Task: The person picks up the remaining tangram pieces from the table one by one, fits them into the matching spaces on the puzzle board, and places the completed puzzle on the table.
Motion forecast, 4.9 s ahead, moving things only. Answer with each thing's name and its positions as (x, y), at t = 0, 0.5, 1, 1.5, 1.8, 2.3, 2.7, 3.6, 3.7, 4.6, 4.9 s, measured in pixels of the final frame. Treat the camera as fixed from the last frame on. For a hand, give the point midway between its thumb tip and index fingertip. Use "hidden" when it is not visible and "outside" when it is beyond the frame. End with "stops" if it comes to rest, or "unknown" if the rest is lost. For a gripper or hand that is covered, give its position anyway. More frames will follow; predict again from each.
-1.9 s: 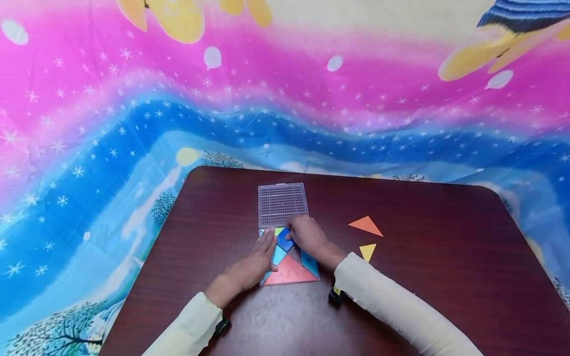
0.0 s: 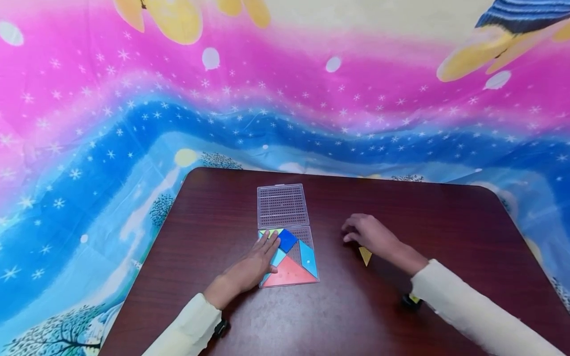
yellow triangle tangram piece: (366, 255) (366, 253) (365, 252) (355, 232) (353, 226) (345, 225) (335, 228) (325, 234) (322, 234) (309, 233) (303, 234)
right hand: (345, 236) (366, 255) (368, 251) (358, 233) (354, 222) (346, 219) (337, 223) (328, 228) (326, 228) (311, 227) (307, 229)

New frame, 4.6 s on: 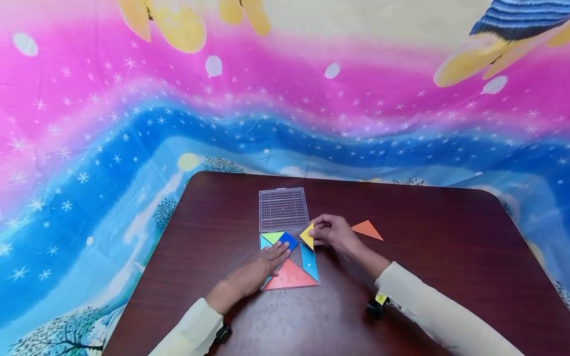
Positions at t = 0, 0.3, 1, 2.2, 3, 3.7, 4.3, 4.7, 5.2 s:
yellow triangle tangram piece: (309, 235) (304, 236) (298, 240) (297, 255) stops
right hand: (312, 230) (307, 232) (301, 235) (299, 250) (298, 247) (299, 247) (350, 220) (366, 223) (367, 228)

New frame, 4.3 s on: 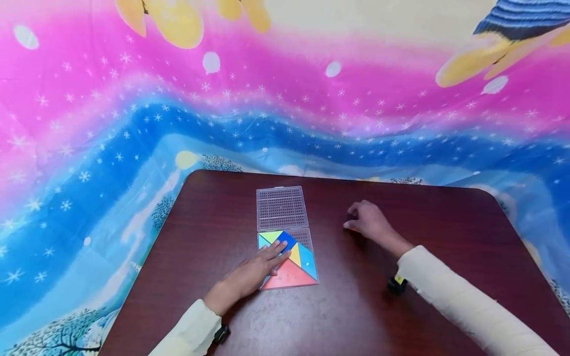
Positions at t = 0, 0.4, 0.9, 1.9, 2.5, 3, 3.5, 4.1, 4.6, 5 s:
orange triangle tangram piece: (364, 228) (363, 228) (363, 228) (360, 222) (347, 220) (335, 219) (325, 221) (318, 221) (308, 224) (305, 229)
right hand: (349, 219) (365, 222) (365, 228) (359, 217) (349, 215) (338, 215) (328, 217) (319, 217) (309, 220) (305, 224)

